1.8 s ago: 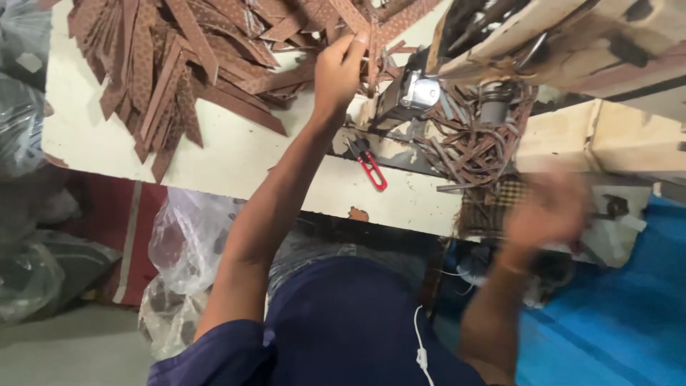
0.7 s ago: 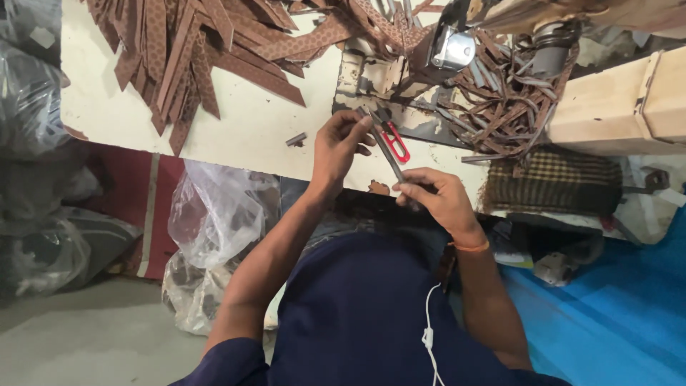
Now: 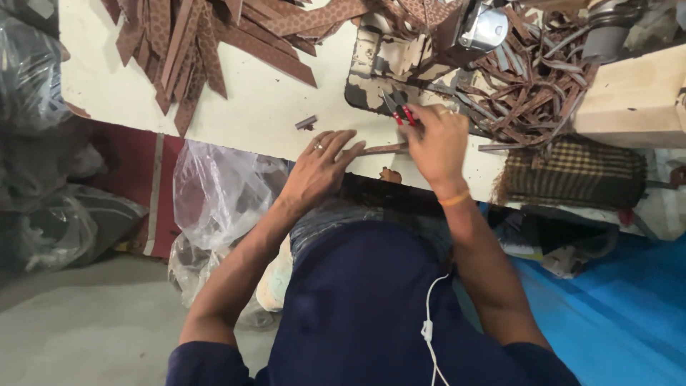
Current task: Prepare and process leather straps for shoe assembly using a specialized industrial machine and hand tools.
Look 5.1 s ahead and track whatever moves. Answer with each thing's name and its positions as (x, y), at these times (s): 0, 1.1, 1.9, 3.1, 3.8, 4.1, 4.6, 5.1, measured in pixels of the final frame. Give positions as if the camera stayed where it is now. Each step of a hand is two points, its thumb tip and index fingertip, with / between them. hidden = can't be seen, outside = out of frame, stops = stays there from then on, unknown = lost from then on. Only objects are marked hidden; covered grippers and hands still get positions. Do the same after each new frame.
red thread snips: (402, 112) (447, 120) (479, 145) stops
thin brown and grey strap: (381, 150) (397, 145) (392, 139) (444, 147) (413, 150) (416, 145) (435, 172) (435, 171)
wide brown patterned leather strip: hidden hidden hidden (456, 192) (455, 169) (438, 138) (446, 204) (445, 204)
left hand: (342, 168)/(362, 144) (363, 163)/(369, 144) (242, 85)/(232, 78) (414, 141)/(418, 144) (407, 132)/(408, 122) (413, 122)/(413, 105) (426, 187)/(430, 170) (421, 188)/(425, 173)
right hand: (401, 125)/(409, 109) (431, 138)/(448, 119) (399, 158)/(391, 152) (449, 157)/(447, 147) (416, 185)/(414, 183) (419, 196)/(416, 175) (441, 169)/(442, 163) (438, 169)/(451, 159)

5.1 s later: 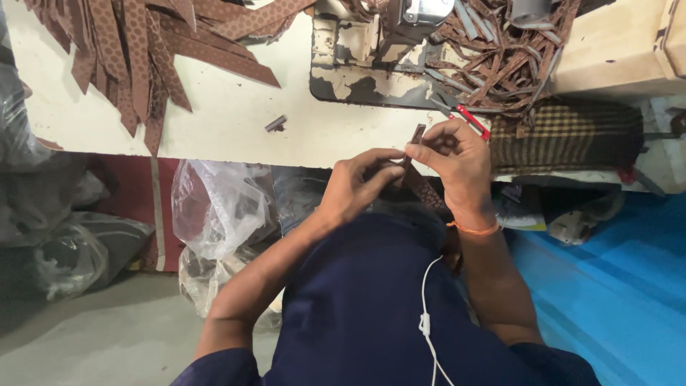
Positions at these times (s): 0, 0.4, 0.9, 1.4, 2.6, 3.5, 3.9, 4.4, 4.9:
red thread snips: (467, 118) (467, 118) (467, 118) (467, 118) (467, 118) (428, 154) (411, 170) (364, 104) (376, 124)
thin brown and grey strap: (409, 153) (412, 152) (410, 151) (394, 117) (391, 49) (365, 31) (348, 23) (344, 38) (357, 6)
wide brown patterned leather strip: (422, 188) (427, 190) (425, 189) (410, 142) (409, 10) (406, 89) stops
left hand: (397, 173)/(401, 157) (399, 173)/(399, 164) (404, 177)/(398, 164) (396, 115)/(383, 92) (381, 12)/outside (352, 51)/(337, 21) (332, 51)/outside (326, 80)/(289, 22) unknown
right hand: (413, 151)/(425, 140) (419, 136)/(440, 128) (414, 134)/(437, 126) (393, 146)/(409, 114) (403, 22)/outside (442, 140)/(452, 122) (422, 133)/(408, 133) (375, 76)/(352, 93) (373, 120)/(382, 114)

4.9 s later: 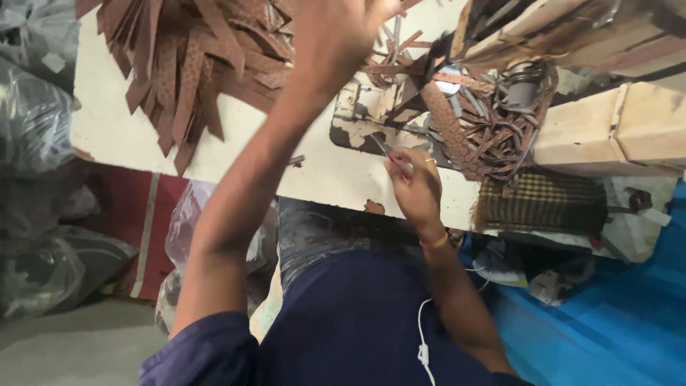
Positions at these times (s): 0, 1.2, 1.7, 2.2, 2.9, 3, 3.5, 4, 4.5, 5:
red thread snips: (394, 161) (401, 160) (401, 160) (401, 160) (401, 160) (401, 160) (401, 160) (401, 160) (404, 156) (417, 182)
thin brown and grey strap: (388, 70) (412, 96) hidden hidden hidden hidden hidden hidden hidden hidden
wide brown patterned leather strip: (447, 123) (392, 18) (418, 14) hidden hidden hidden hidden hidden hidden hidden
thin brown and grey strap: hidden hidden hidden hidden hidden hidden (490, 137) (389, 177) (385, 175) (388, 168)

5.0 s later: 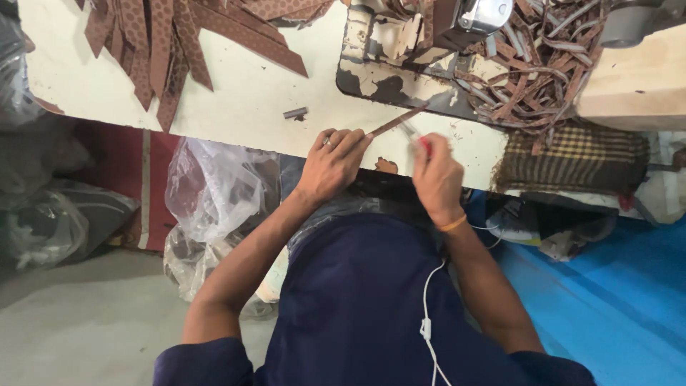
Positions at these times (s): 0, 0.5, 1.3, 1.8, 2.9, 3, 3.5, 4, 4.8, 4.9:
red thread snips: (422, 144) (430, 136) (469, 131) stops
thin brown and grey strap: (390, 124) (391, 124) (384, 128) (376, 130) (412, 119) (411, 118) (407, 126) (395, 113) (424, 142) (425, 142)
wide brown patterned leather strip: hidden hidden hidden hidden outside outside (441, 161) (420, 123) (434, 177) (435, 178)
left hand: (357, 155)/(369, 134) (354, 157)/(367, 135) (354, 155)/(366, 136) (352, 157)/(364, 134) outside (168, 32)/(143, 14) (401, 134)/(403, 115) (391, 108)/(395, 101) (418, 163)/(420, 148) (418, 163)/(418, 150)
right hand: (409, 147)/(418, 144) (415, 147)/(422, 141) (406, 116)/(410, 110) (396, 123)/(399, 120) (414, 138)/(408, 131) (414, 138)/(408, 127) (411, 153)/(398, 138) (403, 163)/(399, 151) (432, 134)/(429, 123) (433, 134)/(434, 120)

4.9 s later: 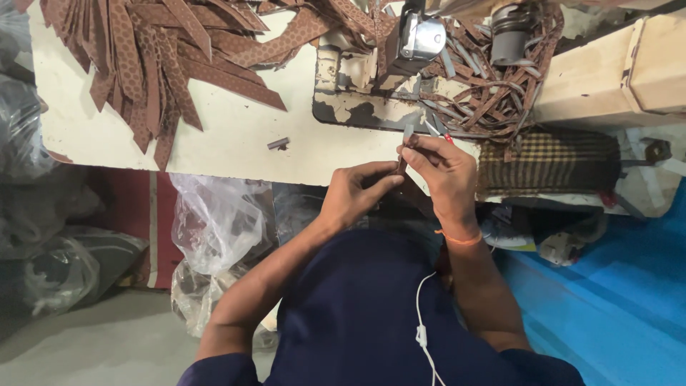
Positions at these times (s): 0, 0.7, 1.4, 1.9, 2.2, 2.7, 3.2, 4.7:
red thread snips: (444, 136) (444, 136) (444, 136) (444, 136) (444, 136) (444, 136) (441, 153) (375, 142)
thin brown and grey strap: (403, 161) (404, 158) (419, 104) (390, 89) (388, 84) (397, 81) (385, 39) (363, 30)
wide brown patterned leather strip: (415, 194) (416, 201) (431, 148) (415, 73) (413, 69) (433, 63) (411, 115) (419, 102)
left hand: (398, 181)/(399, 168) (398, 185)/(389, 175) (411, 119)/(392, 86) (394, 55)/(383, 36) (393, 53)/(382, 33) (398, 57)/(391, 14) (390, 71)/(395, 34) outside
right hand: (409, 153)/(409, 140) (410, 145)/(426, 138) (415, 149)/(435, 118) (402, 87)/(419, 56) (401, 82)/(416, 50) (419, 68)/(431, 34) (441, 154)/(447, 141) (368, 144)/(379, 124)

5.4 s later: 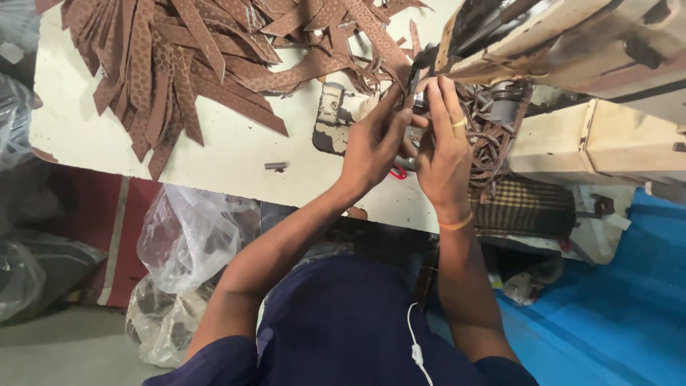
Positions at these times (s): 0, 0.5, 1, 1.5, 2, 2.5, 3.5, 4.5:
red thread snips: (398, 172) (398, 172) (398, 172) (398, 172) (398, 172) (393, 153) (416, 185) (446, 171)
wide brown patterned leather strip: (381, 41) (390, 28) (367, 29) (357, 51) hidden hidden hidden hidden
thin brown and grey strap: hidden hidden hidden (461, 116) (388, 187) (374, 186) (378, 177) (381, 178)
left hand: (405, 115)/(401, 84) (395, 79)/(406, 70) (369, 30)/(364, 48) (390, 165)/(396, 163) (374, 195)/(374, 187) (343, 200)/(359, 175) stops
right hand: (429, 126)/(435, 82) (659, 187)/(657, 188) (648, 186)/(672, 184) (460, 134)/(464, 132) (405, 183)/(399, 181) (397, 157)/(402, 149) (403, 196)/(409, 195) (443, 181)/(452, 179)

